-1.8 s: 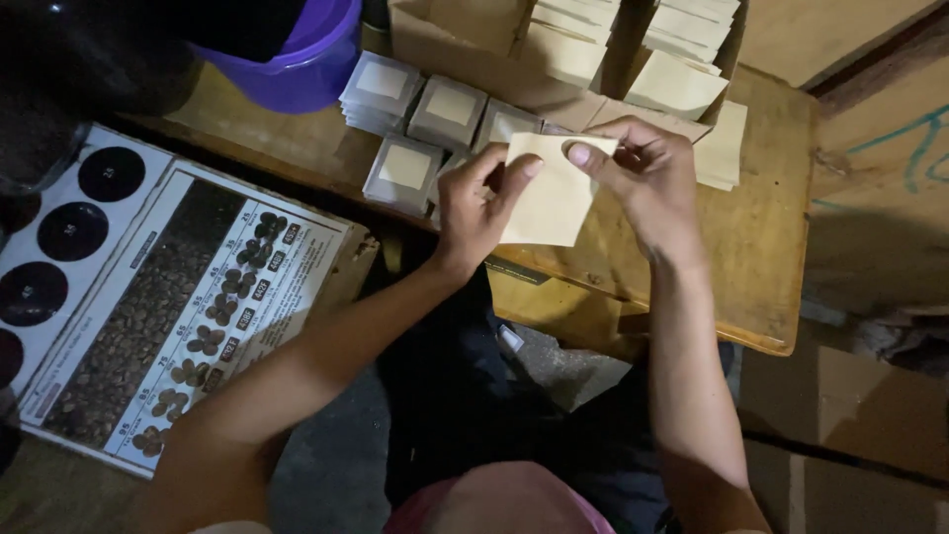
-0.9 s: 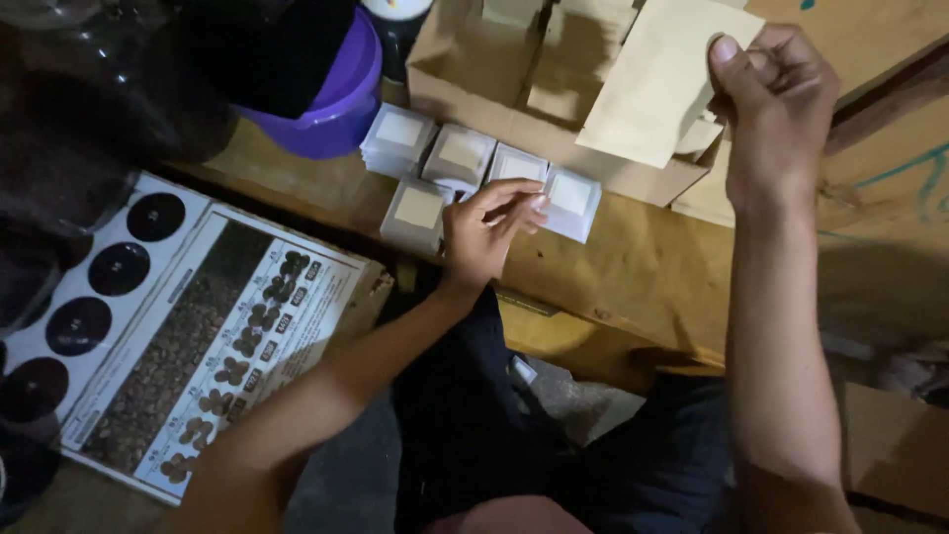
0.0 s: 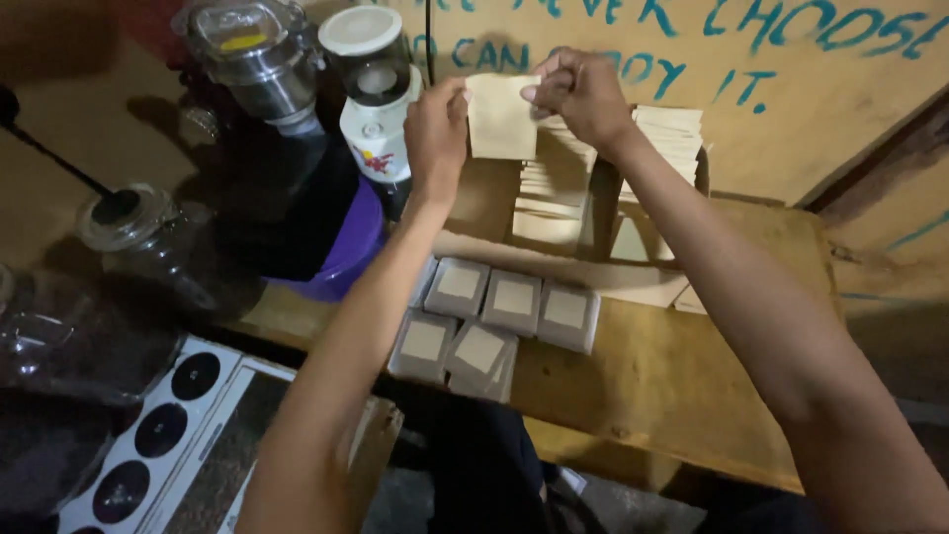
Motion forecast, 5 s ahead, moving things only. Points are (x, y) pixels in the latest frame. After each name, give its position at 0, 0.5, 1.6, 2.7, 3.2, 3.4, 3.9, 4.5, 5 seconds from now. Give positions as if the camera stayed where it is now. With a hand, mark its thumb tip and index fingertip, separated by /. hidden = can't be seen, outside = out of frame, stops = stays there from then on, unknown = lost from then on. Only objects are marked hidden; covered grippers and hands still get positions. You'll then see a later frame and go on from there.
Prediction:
tan paper pouch: (501, 116) (484, 100) (488, 118) (489, 147) stops
tan paper pouch: (690, 301) (690, 301) (690, 301) (690, 301) (690, 301) (715, 275) (779, 311) (583, 346) (579, 355)
left hand: (462, 101)/(465, 89) (454, 75)/(454, 68) (465, 96)/(467, 101) (501, 170)/(502, 145) (558, 297)/(567, 280) (568, 317)/(578, 300) (598, 376)/(595, 342) (543, 360)/(534, 366) (540, 356)/(530, 366)
right hand: (528, 95)/(537, 88) (514, 72)/(514, 68) (522, 92)/(512, 91) (765, 142)/(780, 113) (721, 286)/(755, 285) (733, 293)/(761, 282) (752, 330)/(771, 336) (632, 343)/(634, 338) (613, 357)/(644, 343)

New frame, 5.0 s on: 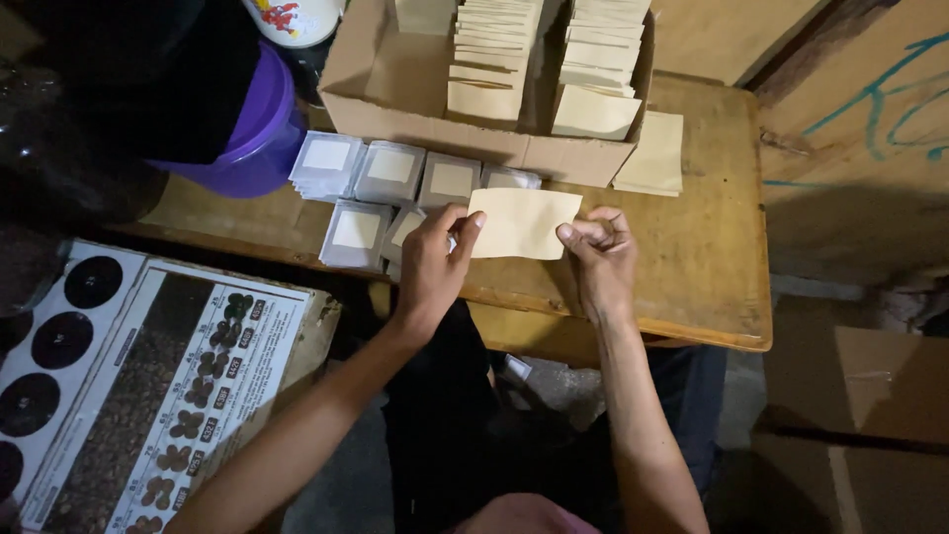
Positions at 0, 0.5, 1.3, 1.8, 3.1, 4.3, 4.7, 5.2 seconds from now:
tan paper pouch: (523, 224) (525, 229) (533, 231) (522, 244) (547, 209) (426, 201) (419, 200) (407, 193)
white drip coffee filter bag: (512, 179) (512, 179) (512, 179) (512, 179) (512, 179) (512, 179) (512, 179) (516, 204)
left hand: (483, 218)/(472, 231) (482, 219)/(475, 233) (491, 232)/(481, 235) (482, 226)/(478, 240) (474, 223)/(457, 190) (446, 209)/(371, 179) (434, 212)/(363, 174) (418, 209)/(356, 187)
right hand: (558, 229)/(589, 215) (554, 232)/(575, 217) (557, 228)/(562, 232) (567, 241)/(554, 249) (585, 232)/(574, 225) (524, 246)/(522, 235) (510, 217)/(550, 217) (515, 225)/(544, 215)

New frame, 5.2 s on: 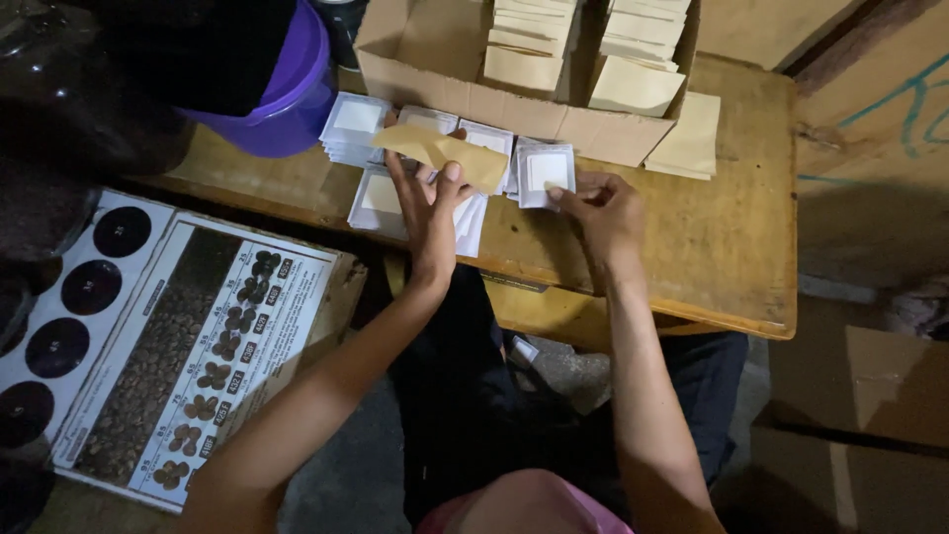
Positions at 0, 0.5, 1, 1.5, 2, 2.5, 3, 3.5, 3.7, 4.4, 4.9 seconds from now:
tan paper pouch: (442, 154) (446, 156) (450, 161) (454, 164) (459, 167) (470, 168) (470, 171) (480, 180) (520, 181) (535, 205) (581, 170)
white drip coffee filter bag: (546, 175) (577, 194) (565, 206) (543, 212) (538, 212) (544, 212) (531, 216) hidden hidden hidden hidden
left hand: (456, 168)/(391, 145) (457, 171)/(398, 143) (455, 171)/(397, 148) (460, 176)/(413, 145) (458, 176)/(416, 132) (484, 172)/(420, 130) (486, 177)/(425, 132) (493, 188)/(440, 131) (486, 180)/(460, 141) (528, 201)/(517, 197) (554, 234)/(547, 220)
right hand: (547, 193)/(576, 185) (607, 189)/(608, 190) (546, 214)/(567, 200) (537, 210)/(539, 200) (533, 210)/(530, 199) (538, 208)/(536, 194) (530, 212)/(526, 203) (507, 227)/(497, 222) (545, 199)/(544, 188) (586, 167)/(606, 151) (591, 141)/(592, 141)

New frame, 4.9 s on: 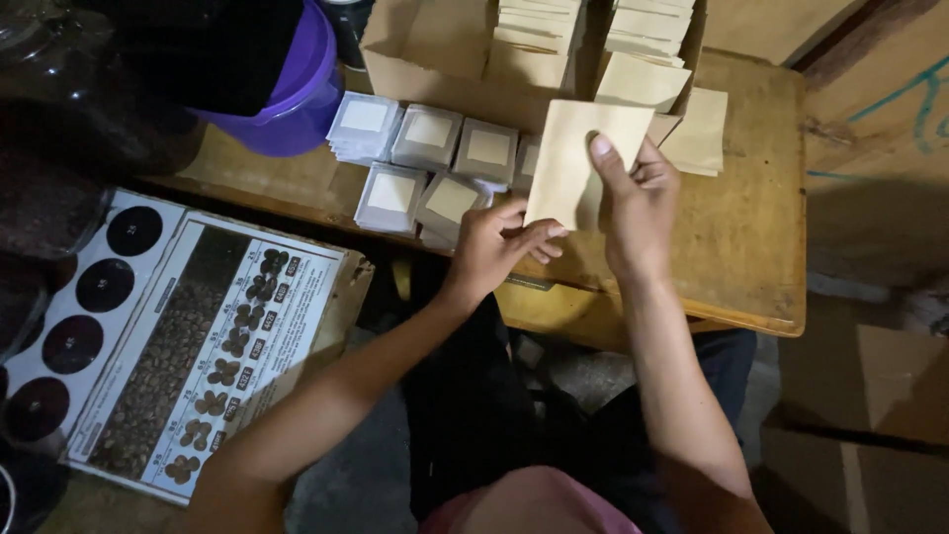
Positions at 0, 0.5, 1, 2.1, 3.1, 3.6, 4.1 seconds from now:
tan paper pouch: (584, 165) (581, 173) (580, 174) outside outside stops
left hand: (558, 229)/(551, 216) (549, 216)/(549, 213) (546, 215)/(541, 209) outside outside outside outside
right hand: (594, 135)/(595, 136) (650, 129)/(626, 131) (634, 139)/(627, 146) outside outside outside outside

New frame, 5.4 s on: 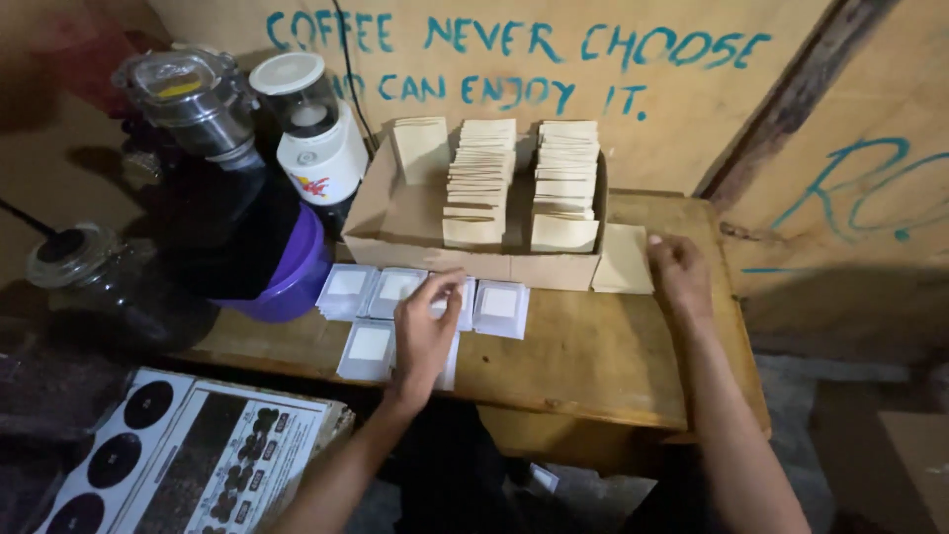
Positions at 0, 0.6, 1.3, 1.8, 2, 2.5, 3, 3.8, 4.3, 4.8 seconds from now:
tan paper pouch: (623, 258) (630, 255) (574, 286) (506, 311) (507, 311) (502, 312) (497, 311) (486, 319) (499, 324) (514, 311)
left hand: (456, 293)/(466, 276) (453, 322)/(465, 308) (479, 333)/(462, 299) (473, 326)/(461, 327) (475, 327)/(463, 323) (465, 321)/(459, 317) (459, 318)/(454, 317) (460, 320)/(454, 321) (465, 324)/(457, 333) (468, 325)/(465, 313)
right hand: (653, 250)/(659, 244) (649, 258)/(668, 257) (561, 314)/(605, 282) (560, 304)/(564, 294) (544, 308)/(559, 294) (529, 315)/(558, 310) (527, 316)/(537, 305) (510, 326)/(520, 323) (527, 323)/(527, 316) (553, 308)/(545, 309)

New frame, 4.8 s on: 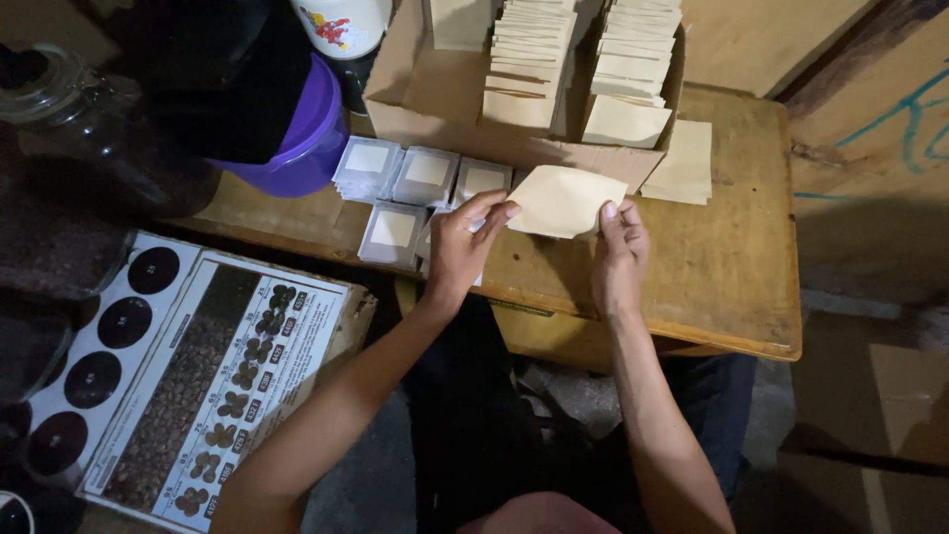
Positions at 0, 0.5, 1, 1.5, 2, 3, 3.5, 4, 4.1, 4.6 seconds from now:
tan paper pouch: (565, 202) (542, 217) (566, 200) (554, 176) (467, 198) (431, 182) (425, 186) stops
white drip coffee filter bag: (533, 202) (533, 202) (533, 202) (533, 202) (533, 202) (533, 202) (528, 210) (532, 224) (537, 223) (501, 247)
left hand: (514, 210)/(512, 196) (500, 200)/(501, 196) (511, 205)/(501, 178) (489, 193)/(479, 167) (476, 213)/(427, 149) (436, 184)/(370, 148) (436, 191)/(366, 148) (432, 194)/(366, 150) (430, 195)/(365, 154) (430, 193)/(371, 162)
right hand: (612, 204)/(601, 205) (597, 216)/(588, 223) (618, 206)/(603, 203) (599, 206)/(598, 189) (487, 263)/(492, 231) (533, 207)/(565, 218) (534, 216)/(571, 200) (546, 228)/(555, 232) (556, 226)/(562, 230) (524, 229)/(534, 226)

